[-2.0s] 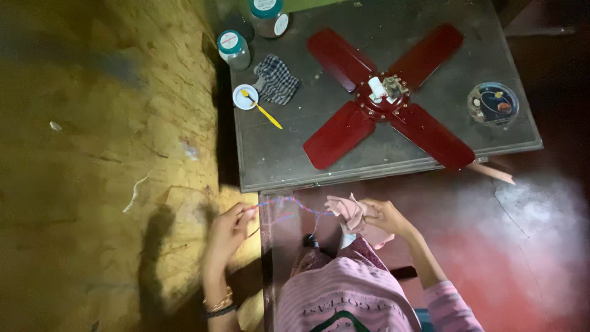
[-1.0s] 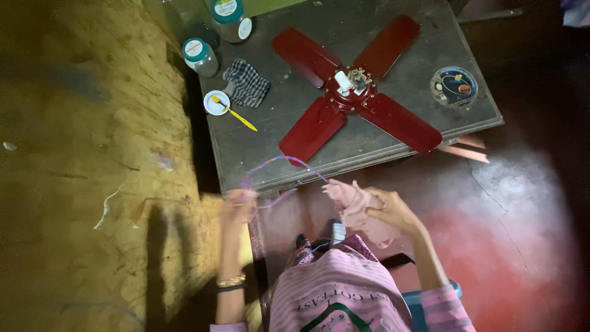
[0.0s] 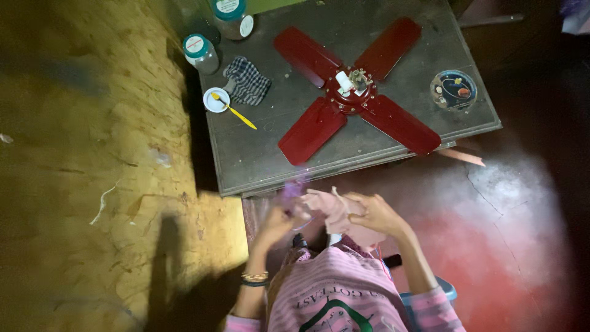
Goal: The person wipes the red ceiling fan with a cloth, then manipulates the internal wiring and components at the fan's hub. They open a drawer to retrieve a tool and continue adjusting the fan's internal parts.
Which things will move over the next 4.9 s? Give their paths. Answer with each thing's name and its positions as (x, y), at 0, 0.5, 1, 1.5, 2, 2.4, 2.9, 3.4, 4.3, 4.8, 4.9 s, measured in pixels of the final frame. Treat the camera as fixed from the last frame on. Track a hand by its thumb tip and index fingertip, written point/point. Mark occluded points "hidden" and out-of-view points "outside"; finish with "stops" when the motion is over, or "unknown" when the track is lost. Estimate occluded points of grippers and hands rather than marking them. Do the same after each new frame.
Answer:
pink cloth: (341, 215) (342, 216) (391, 210) (323, 196) (250, 156) (245, 151) stops
red and blue twisted wire: (295, 194) (300, 195) (211, 200) (236, 217) (273, 238) (322, 214) (354, 158) (484, 126) (459, 67) (434, 80) (431, 80)
left hand: (306, 215)/(306, 205) (294, 215)/(296, 212) (185, 199)/(191, 214) (229, 212)/(231, 222) (264, 229)/(266, 246) (315, 202)/(315, 213) (347, 136)/(348, 156) (501, 116)/(506, 119) (452, 65)/(451, 67) (426, 81)/(403, 84) (424, 82)/(407, 77)
right hand: (351, 220)/(344, 196) (356, 220)/(346, 201) (395, 209)/(393, 196) (325, 195)/(324, 180) (240, 167)/(241, 150) (345, 207)/(319, 192) (357, 202)/(354, 201) (489, 92)/(485, 86) (473, 21)/(468, 20) (454, 63)/(446, 52) (453, 71)/(447, 56)

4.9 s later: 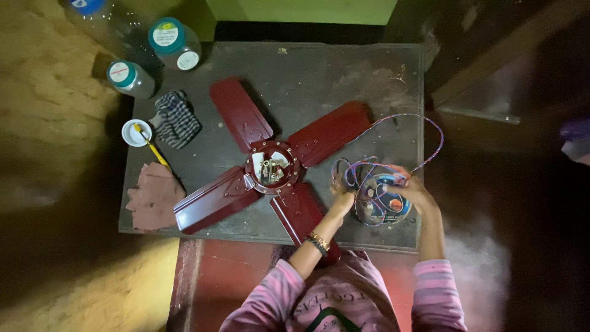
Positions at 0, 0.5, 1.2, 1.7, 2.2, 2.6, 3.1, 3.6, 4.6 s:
left hand: (355, 189)/(344, 174) (271, 193)/(256, 179) (264, 185)/(256, 160) (242, 170)/(245, 149) (245, 144)/(249, 144) (245, 145)/(236, 145) (241, 151)/(239, 146) (243, 151)/(240, 154) (265, 170)/(254, 150)
right hand: (386, 191)/(389, 168) (392, 195)/(404, 185) (272, 166)/(281, 169) (271, 164)/(291, 158) (282, 165)/(316, 157) (272, 156)/(294, 157) (272, 154)/(282, 164) (304, 151)/(310, 162) (279, 154)/(289, 150)

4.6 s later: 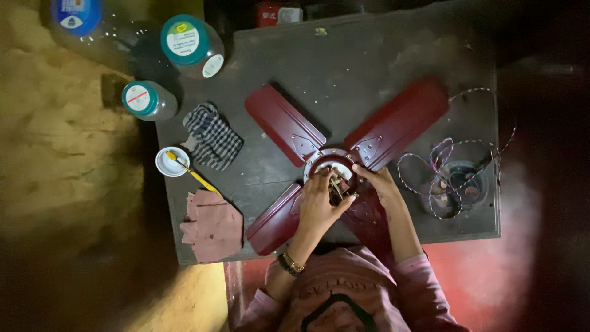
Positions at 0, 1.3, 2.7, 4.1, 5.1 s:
red ceiling fan: (332, 177) (335, 180) (335, 169) (317, 163) (344, 158)
left hand: (356, 197)/(331, 172) (308, 156)/(309, 163) (302, 161)/(302, 133) (285, 158)/(284, 128) (328, 158)/(306, 127)
right hand: (355, 168)/(359, 158) (349, 179)/(356, 168) (343, 204)/(367, 172) (321, 203)/(356, 172) (367, 190)/(381, 166)

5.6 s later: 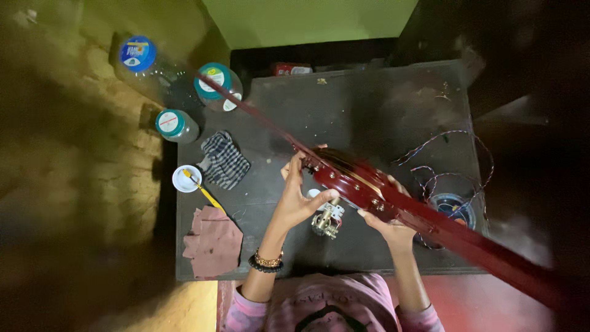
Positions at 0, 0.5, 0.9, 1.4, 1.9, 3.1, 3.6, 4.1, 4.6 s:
red ceiling fan: (348, 183) (343, 188) (337, 185) (335, 181) (346, 187) (328, 201) (327, 204) stops
left hand: (339, 197)/(317, 151) (331, 203)/(315, 156) (323, 196)/(306, 157) (322, 187)/(305, 153) (339, 196)/(311, 169) (308, 193)/(295, 191) (306, 198)/(300, 198) (305, 204)/(300, 203) (305, 197)/(307, 200)
right hand: (361, 212)/(392, 180) (350, 215)/(376, 181) (343, 211)/(365, 176) (345, 205)/(366, 171) (369, 211)/(388, 185) (345, 200)/(351, 179) (343, 201)/(350, 182) (343, 207)/(350, 188) (343, 202)/(347, 191)

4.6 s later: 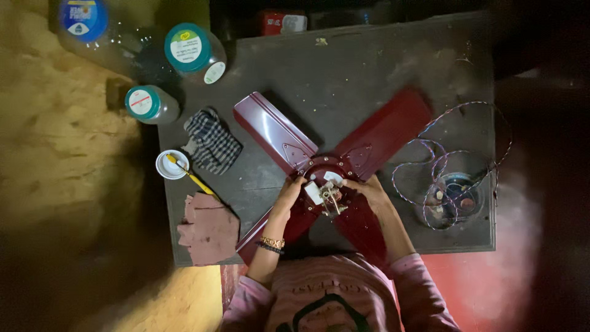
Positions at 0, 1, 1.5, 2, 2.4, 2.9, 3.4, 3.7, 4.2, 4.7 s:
red ceiling fan: (326, 183) (332, 188) (331, 188) (335, 184) (335, 186) (330, 188) (332, 191) (332, 191) (332, 191) (333, 197)
pink cloth: (208, 229) (208, 229) (208, 229) (208, 229) (208, 229) (208, 229) (208, 229) (213, 234) (207, 266) (327, 194)
left hand: (304, 176)/(305, 178) (333, 215)/(311, 186) (344, 219)/(319, 193) (350, 214)/(304, 184) (350, 212)/(301, 182) (344, 215)/(298, 184) (236, 217)/(200, 221) (212, 229)/(197, 231) (194, 257)/(200, 232) (331, 237)/(309, 210)
right hand: (345, 182)/(349, 169) (351, 189)/(346, 181) (354, 190)/(356, 183) (377, 183)/(359, 172) (367, 188)/(343, 169) (422, 172)/(427, 157) (349, 194)/(345, 186) (246, 228)/(239, 211) (206, 270)/(186, 239) (334, 184)/(315, 179)

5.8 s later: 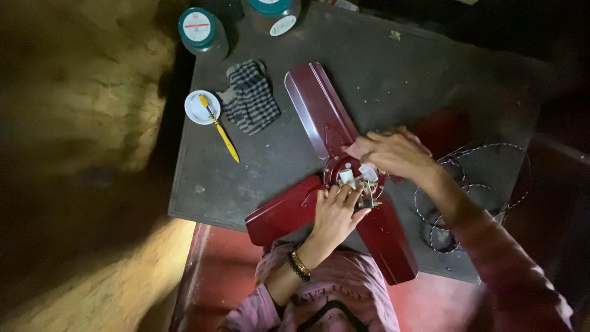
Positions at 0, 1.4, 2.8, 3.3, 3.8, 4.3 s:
pink cloth: (383, 150) (392, 172) (256, 138) stops
left hand: (367, 211)/(359, 185) (362, 209)/(357, 182) (250, 219)/(245, 216) (308, 284)/(312, 281) outside/(369, 330) outside
right hand: (368, 169)/(354, 174) (381, 177)/(372, 171) (269, 169)/(278, 145) (327, 285)/(329, 270) (376, 255)/(395, 246) (388, 253)/(384, 251)

